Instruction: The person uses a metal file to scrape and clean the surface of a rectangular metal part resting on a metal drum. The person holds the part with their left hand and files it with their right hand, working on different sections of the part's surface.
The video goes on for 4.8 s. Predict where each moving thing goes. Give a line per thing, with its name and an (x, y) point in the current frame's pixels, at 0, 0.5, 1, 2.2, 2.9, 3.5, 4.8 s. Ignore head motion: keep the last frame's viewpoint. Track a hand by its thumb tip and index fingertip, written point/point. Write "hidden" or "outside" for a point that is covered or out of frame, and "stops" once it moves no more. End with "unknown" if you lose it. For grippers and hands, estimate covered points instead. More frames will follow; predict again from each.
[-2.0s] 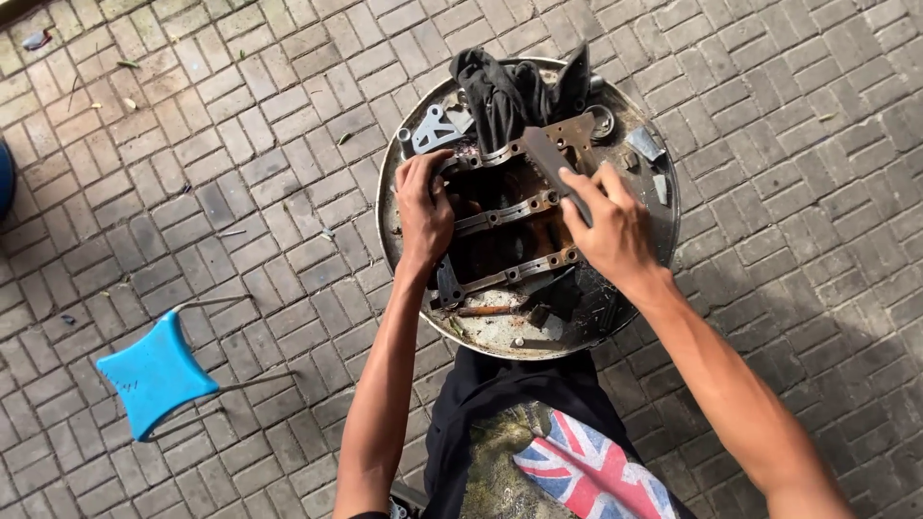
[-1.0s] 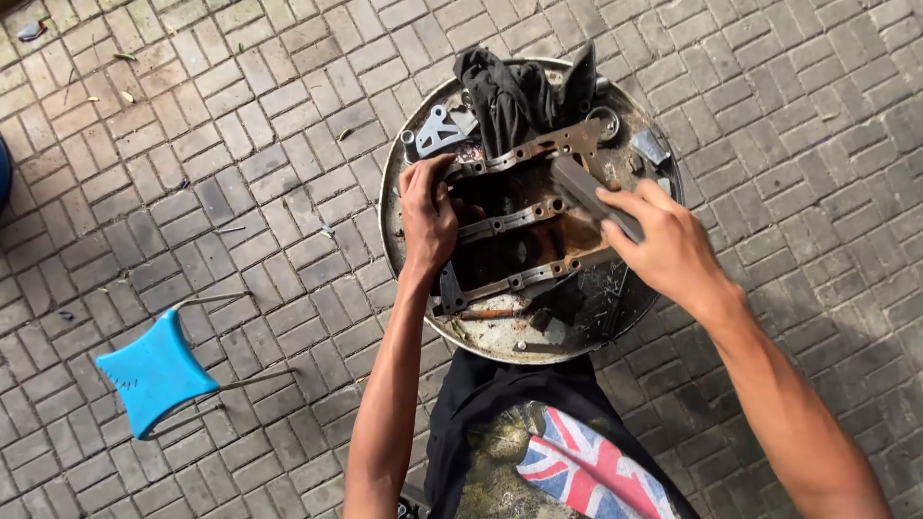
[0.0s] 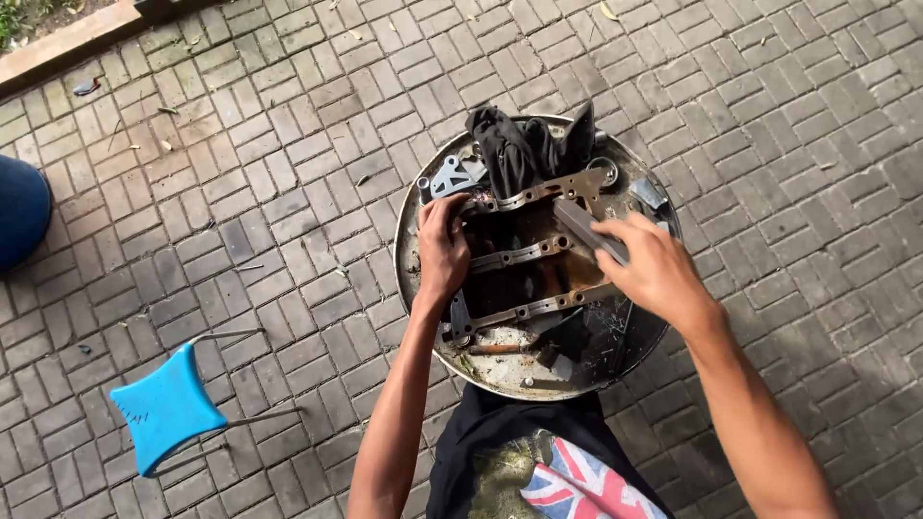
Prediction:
dark flat file-like scrubbing tool: (590, 231) (585, 225) (579, 224) (593, 224) (593, 219) (581, 225) (571, 224)
right hand: (601, 252)/(595, 233) (601, 242)/(588, 222) (589, 248)/(576, 220) (606, 241)/(596, 218) (606, 235)/(594, 212) (587, 251)/(580, 231) (582, 258)/(573, 223)

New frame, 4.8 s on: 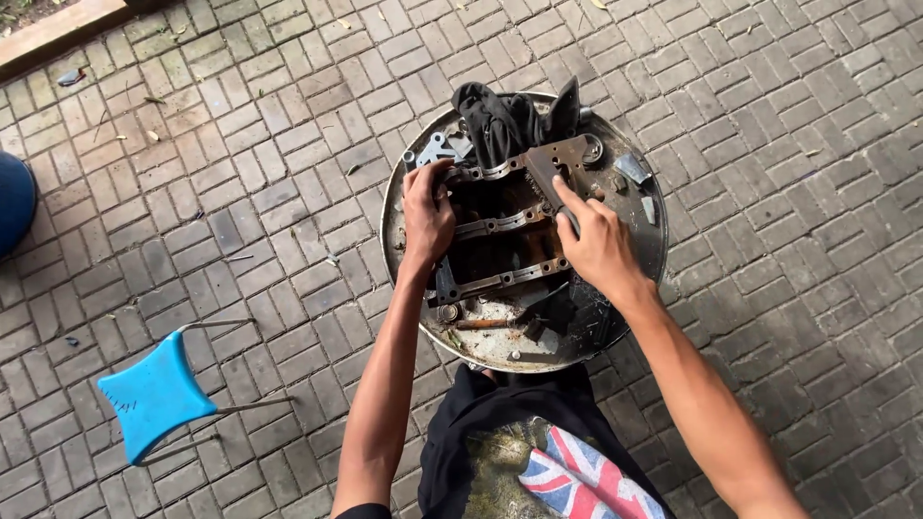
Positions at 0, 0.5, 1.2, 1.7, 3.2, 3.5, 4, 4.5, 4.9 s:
dark flat file-like scrubbing tool: (552, 187) (553, 192) (543, 202) (537, 202) (565, 219) (542, 192) (552, 207) (563, 228) (562, 231)
right hand: (562, 220)/(554, 186) (562, 221)/(556, 190) (553, 232)/(545, 198) (550, 233)/(539, 198) (575, 252)/(569, 210) (552, 223)/(544, 181) (562, 234)/(554, 197) (574, 259)/(565, 218) (573, 264)/(564, 224)

